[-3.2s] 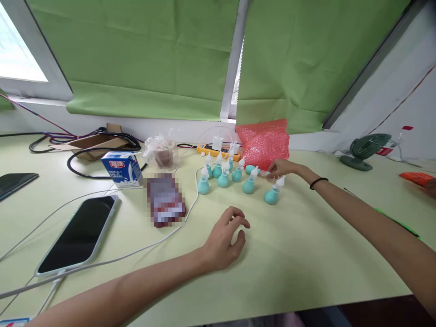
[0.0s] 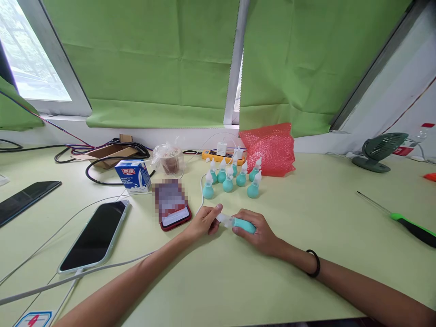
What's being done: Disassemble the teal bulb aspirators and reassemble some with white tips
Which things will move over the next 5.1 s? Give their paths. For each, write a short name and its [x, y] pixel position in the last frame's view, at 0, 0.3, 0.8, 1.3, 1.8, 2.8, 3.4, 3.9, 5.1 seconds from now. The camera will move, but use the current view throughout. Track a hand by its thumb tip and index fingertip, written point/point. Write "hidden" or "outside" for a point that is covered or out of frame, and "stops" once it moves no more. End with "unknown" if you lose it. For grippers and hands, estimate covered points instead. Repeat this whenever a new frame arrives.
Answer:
teal aspirator bulb: [244, 225] [252, 218] [248, 219] [209, 217] [210, 220] stops
clear plastic connector: [229, 223] [246, 201] [238, 212] [209, 201] [212, 204] stops
left hand: [220, 204]/[213, 231] [221, 208]/[216, 217] [226, 220]/[227, 208] [207, 202]/[213, 210] [211, 203]/[215, 213] stops
right hand: [235, 229]/[233, 226] [248, 209]/[244, 214] [240, 219]/[237, 213] [235, 228]/[231, 220] [236, 228]/[233, 230] [241, 230]/[234, 228] [241, 213]/[241, 217] [238, 228]/[234, 225] [271, 195]/[272, 195]

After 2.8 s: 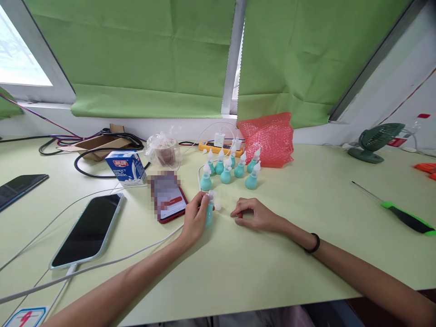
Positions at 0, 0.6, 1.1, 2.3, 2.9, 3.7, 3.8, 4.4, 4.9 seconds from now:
teal aspirator bulb: [209, 212] [209, 212] [209, 213] [210, 213] [214, 212] [218, 216] [218, 216] [218, 217] [222, 218]
clear plastic connector: [211, 196] [211, 196] [211, 196] [212, 196] [216, 196] [221, 200] stops
left hand: [209, 196]/[213, 205] [209, 195]/[213, 205] [209, 196]/[213, 205] [210, 196]/[214, 203] [214, 201]/[218, 200] [217, 205]/[221, 202] [217, 205]/[221, 202] [219, 206]/[222, 202] [220, 207]/[226, 203]
right hand: [239, 221]/[232, 219] [240, 204]/[239, 208] [237, 219]/[233, 216] [269, 186]/[269, 186] [275, 173]/[275, 171] [259, 192]/[263, 197] [257, 194]/[263, 197] [273, 178]/[274, 177] [253, 201]/[254, 196]

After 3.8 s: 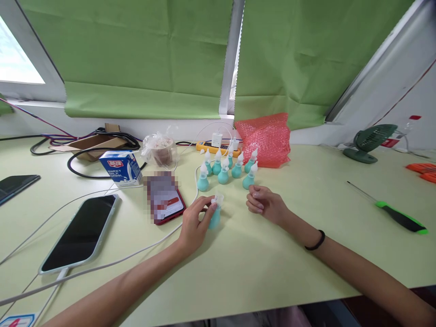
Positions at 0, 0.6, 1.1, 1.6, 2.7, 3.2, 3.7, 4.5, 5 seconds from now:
teal aspirator bulb: [215, 217] [215, 218] [218, 220] [231, 231] [239, 228] [238, 226] [242, 215] [239, 237] [242, 244]
clear plastic connector: [218, 200] [218, 201] [220, 201] [229, 212] [227, 211] [228, 209] [237, 196] [222, 232] [217, 229]
left hand: [214, 206]/[218, 203] [215, 207]/[219, 203] [217, 208]/[223, 204] [226, 215]/[232, 214] [221, 215]/[223, 221] [224, 217]/[227, 215] [219, 215]/[221, 215] [232, 227]/[224, 236] [222, 212]/[213, 233]
right hand: [254, 194]/[260, 198] [270, 178]/[271, 178] [250, 201]/[251, 197] [230, 227]/[230, 229] [233, 219]/[236, 228] [233, 217]/[235, 226] [239, 207]/[237, 216] [227, 245]/[229, 241] [232, 250]/[233, 247]

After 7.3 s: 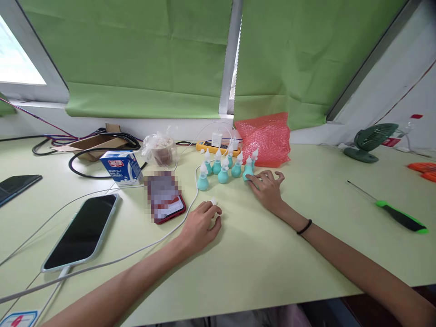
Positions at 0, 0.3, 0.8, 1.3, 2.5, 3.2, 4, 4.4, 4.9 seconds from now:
teal aspirator bulb: [248, 173] [255, 166] [229, 211] [245, 218] [248, 211] [243, 230] [238, 229] [244, 223] [242, 217]
white nozzle tip: [249, 161] [255, 146] [210, 201] [220, 224] [212, 187] stops
clear plastic connector: hidden [256, 155] [219, 206] [231, 220] [236, 202] [229, 213] [229, 211] [235, 206] [232, 210]
left hand: [217, 217]/[220, 217] [218, 216]/[221, 213] [215, 208]/[216, 211] [232, 230]/[228, 219] [215, 218]/[221, 210] [228, 218]/[228, 224] [226, 217]/[228, 219] [221, 215]/[221, 221] [216, 212]/[217, 216]
right hand: [250, 180]/[247, 177] [259, 179]/[256, 174] [240, 224]/[236, 224] [241, 222]/[233, 217] [242, 214]/[239, 200] [238, 221]/[230, 219] [234, 221]/[230, 217] [241, 212]/[237, 211] [231, 222]/[233, 220]

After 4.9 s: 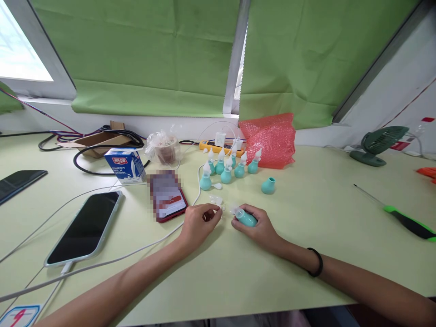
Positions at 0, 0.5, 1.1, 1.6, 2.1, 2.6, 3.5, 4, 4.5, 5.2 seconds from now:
teal aspirator bulb: [247, 218] [238, 239] [250, 197] [258, 181] stops
teal aspirator bulb: [205, 183] [205, 183] [205, 183] [205, 183] [205, 183] [206, 176] [248, 215] [245, 213] [245, 215] [244, 218]
white nozzle tip: [206, 168] [206, 168] [206, 168] [206, 168] [206, 168] [208, 166] hidden hidden [227, 201] [227, 201]
clear plastic connector: [236, 211] [227, 234] [216, 210] [219, 210] [218, 199] [218, 199] hidden hidden hidden hidden
left hand: [219, 213]/[220, 216] [233, 223]/[221, 243] [219, 215]/[221, 205] [219, 218]/[224, 202] [218, 205]/[216, 191] [213, 166]/[214, 162] [222, 202]/[230, 193] [226, 212]/[233, 206] [226, 212]/[228, 213] [223, 213]/[221, 216]
right hand: [234, 223]/[237, 221] [229, 244]/[226, 236] [250, 198]/[247, 192] [260, 178]/[261, 173] [258, 180]/[258, 178] [255, 190]/[260, 182] [237, 208]/[239, 209] [234, 215]/[235, 210] [234, 216]/[233, 211] [233, 219]/[232, 212]

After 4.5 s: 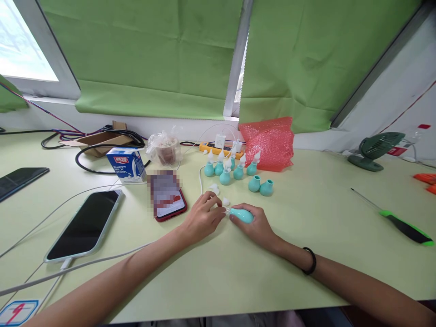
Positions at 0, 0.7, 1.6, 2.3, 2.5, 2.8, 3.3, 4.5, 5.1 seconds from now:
teal aspirator bulb: [242, 215] [241, 219] [242, 216] [241, 221] [241, 220] [250, 207] [245, 214] [256, 206] [259, 192]
clear plastic connector: [228, 212] [227, 212] [228, 211] [227, 212] [227, 211] [234, 201] [228, 214] [248, 209] [248, 209]
left hand: [224, 212]/[226, 213] [221, 213]/[219, 217] [222, 214]/[224, 215] [218, 216]/[219, 221] [222, 216]/[219, 220] [222, 210]/[220, 215] [225, 213]/[227, 205] [220, 211]/[223, 197] [225, 221]/[233, 210]
right hand: [232, 216]/[231, 212] [231, 220]/[230, 213] [232, 217]/[232, 213] [232, 221]/[229, 214] [232, 220]/[230, 212] [238, 208]/[238, 203] [234, 218]/[239, 213] [255, 208]/[252, 199] [257, 189]/[262, 190]

